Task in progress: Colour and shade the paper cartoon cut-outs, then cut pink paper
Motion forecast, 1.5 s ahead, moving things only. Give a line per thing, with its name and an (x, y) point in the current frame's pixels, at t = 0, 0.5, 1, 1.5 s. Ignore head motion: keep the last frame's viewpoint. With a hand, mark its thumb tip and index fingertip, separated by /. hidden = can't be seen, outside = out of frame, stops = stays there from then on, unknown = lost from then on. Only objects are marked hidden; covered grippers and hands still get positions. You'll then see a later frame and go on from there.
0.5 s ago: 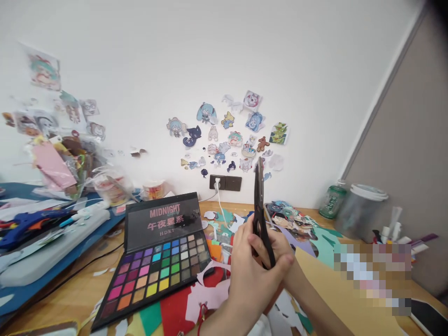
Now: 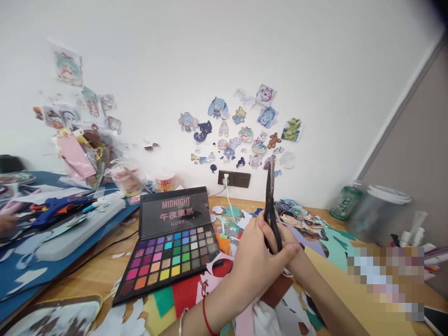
black-handled scissors: (271, 210) (279, 229) (346, 331) (345, 334)
left hand: (294, 245)/(280, 224) (230, 237)/(230, 239) (238, 266)/(236, 262) (237, 269)/(236, 264)
right hand: (258, 220)/(258, 231) (274, 237)/(283, 245) outside outside

